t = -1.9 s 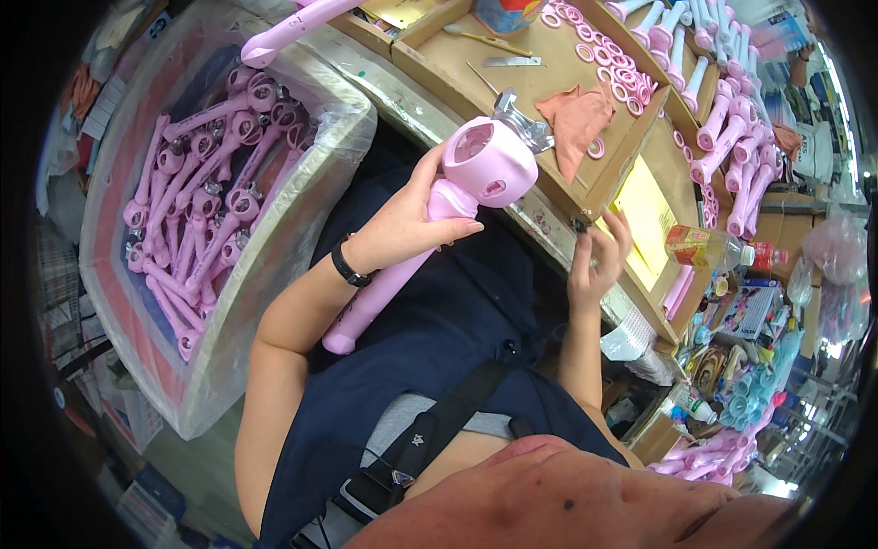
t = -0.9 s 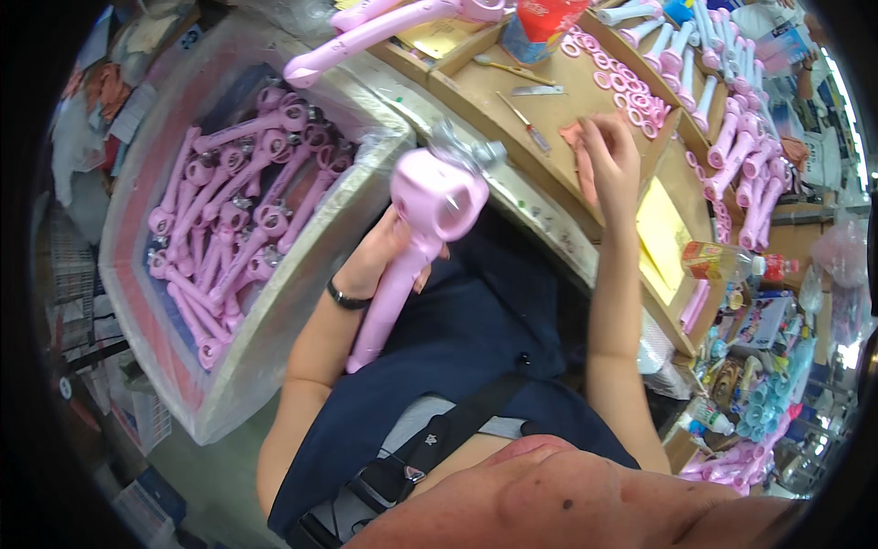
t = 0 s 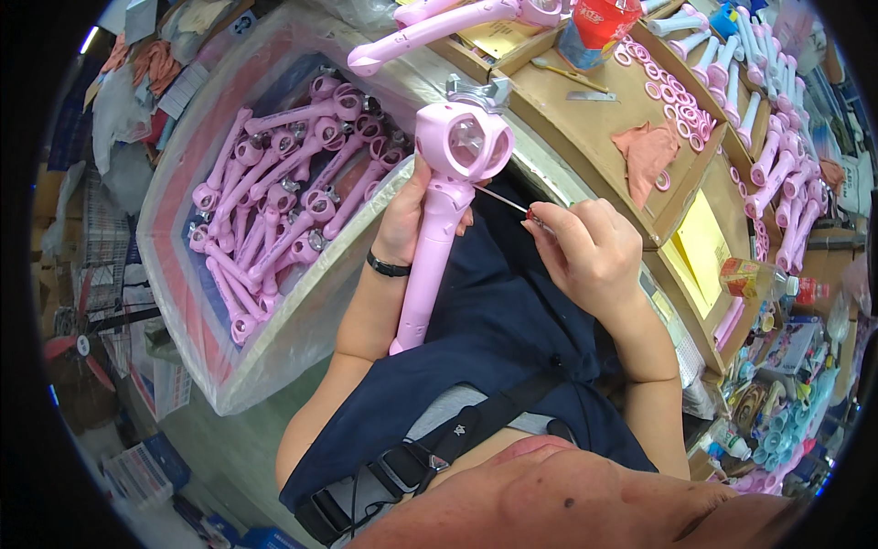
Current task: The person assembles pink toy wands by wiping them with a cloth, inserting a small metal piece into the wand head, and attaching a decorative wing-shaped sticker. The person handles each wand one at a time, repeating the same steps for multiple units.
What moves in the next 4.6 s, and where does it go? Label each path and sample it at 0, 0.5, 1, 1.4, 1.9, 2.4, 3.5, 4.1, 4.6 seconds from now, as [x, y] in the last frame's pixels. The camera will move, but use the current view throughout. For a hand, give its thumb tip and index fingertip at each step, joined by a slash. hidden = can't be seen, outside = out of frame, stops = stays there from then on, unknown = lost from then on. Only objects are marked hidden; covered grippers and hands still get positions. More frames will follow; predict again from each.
pink toy wand with silver crown: [443, 213] [457, 214] [465, 221] [471, 218] [477, 220] [481, 223] [455, 217] [465, 222] [469, 222]
thin red-handled screwdriver: [521, 210] [541, 226] [550, 221] [544, 211] [544, 220] [550, 230] [542, 236] [547, 239] [550, 246]
left hand: [414, 156]/[463, 164] [433, 164]/[473, 171] [444, 171]/[475, 177] [446, 173]/[465, 166] [462, 183]/[469, 168] [466, 190]/[471, 169] [430, 166]/[473, 180] [441, 183]/[465, 174] [444, 222]/[442, 164]
right hand: [534, 225]/[543, 214] [548, 241]/[559, 229] [552, 234]/[563, 223] [554, 215]/[549, 217] [554, 222]/[550, 228] [555, 232]/[553, 234] [544, 249]/[556, 243] [543, 251]/[555, 241] [553, 247]/[554, 245]

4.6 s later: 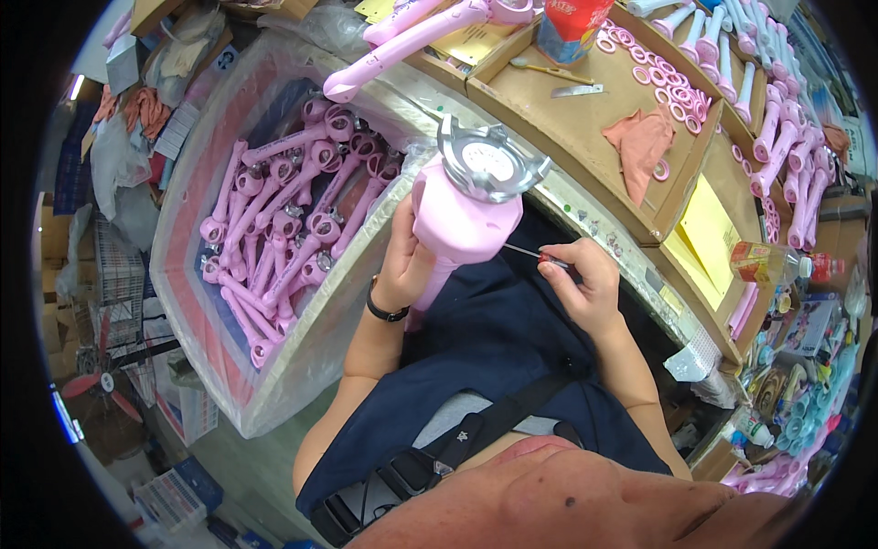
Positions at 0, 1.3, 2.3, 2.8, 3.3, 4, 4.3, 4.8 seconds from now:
pink toy wand with silver crown: [457, 240] [467, 240] [467, 184] [455, 178] [465, 185] [455, 195] [461, 194] [443, 193]
thin red-handled screwdriver: [540, 257] [532, 270] [547, 257] [552, 222] [528, 283] [547, 277] [530, 289] [539, 229]
left hand: [431, 244]/[425, 184] [444, 257]/[443, 193] [488, 208]/[488, 172] [456, 192]/[485, 179] [473, 204]/[494, 152] [458, 219]/[482, 147] [475, 224]/[491, 164] [379, 179]/[465, 152]
right hand: [546, 256]/[547, 254] [545, 267]/[531, 283] [500, 278]/[528, 263] [485, 261]/[518, 238] [483, 297]/[521, 283] [490, 313]/[520, 288] [489, 305]/[516, 288] [543, 248]/[549, 230]

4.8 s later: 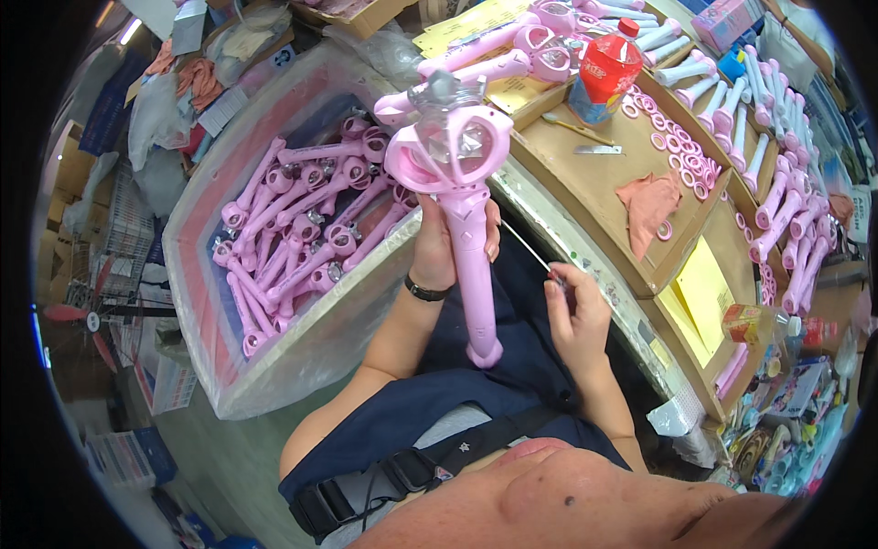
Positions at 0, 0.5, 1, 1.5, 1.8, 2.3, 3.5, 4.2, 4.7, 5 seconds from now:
pink toy wand with silver crown: [466, 220] [480, 222] [482, 238] [462, 233] [467, 237] [479, 250] [439, 223] [500, 218] [478, 203] [483, 207]
thin red-handled screwdriver: [546, 266] [561, 254] [555, 265] [551, 254] [545, 256] [543, 278] [537, 287] [571, 268] [538, 281] [536, 315]
left hand: [414, 197]/[492, 188] [437, 203]/[495, 203] [471, 242]/[492, 218] [426, 191]/[482, 196] [436, 197]/[486, 199] [475, 261]/[465, 215] [381, 201]/[449, 184] [513, 245]/[513, 221] [469, 220]/[504, 203] [446, 197]/[505, 173]
right hand: [547, 284]/[554, 268] [564, 270]/[572, 251] [555, 281]/[564, 265] [559, 273]/[570, 260] [551, 271]/[561, 258] [557, 281]/[545, 287] [515, 315]/[536, 300] [529, 269]/[551, 262] [474, 316]/[508, 293] [483, 331]/[516, 312]

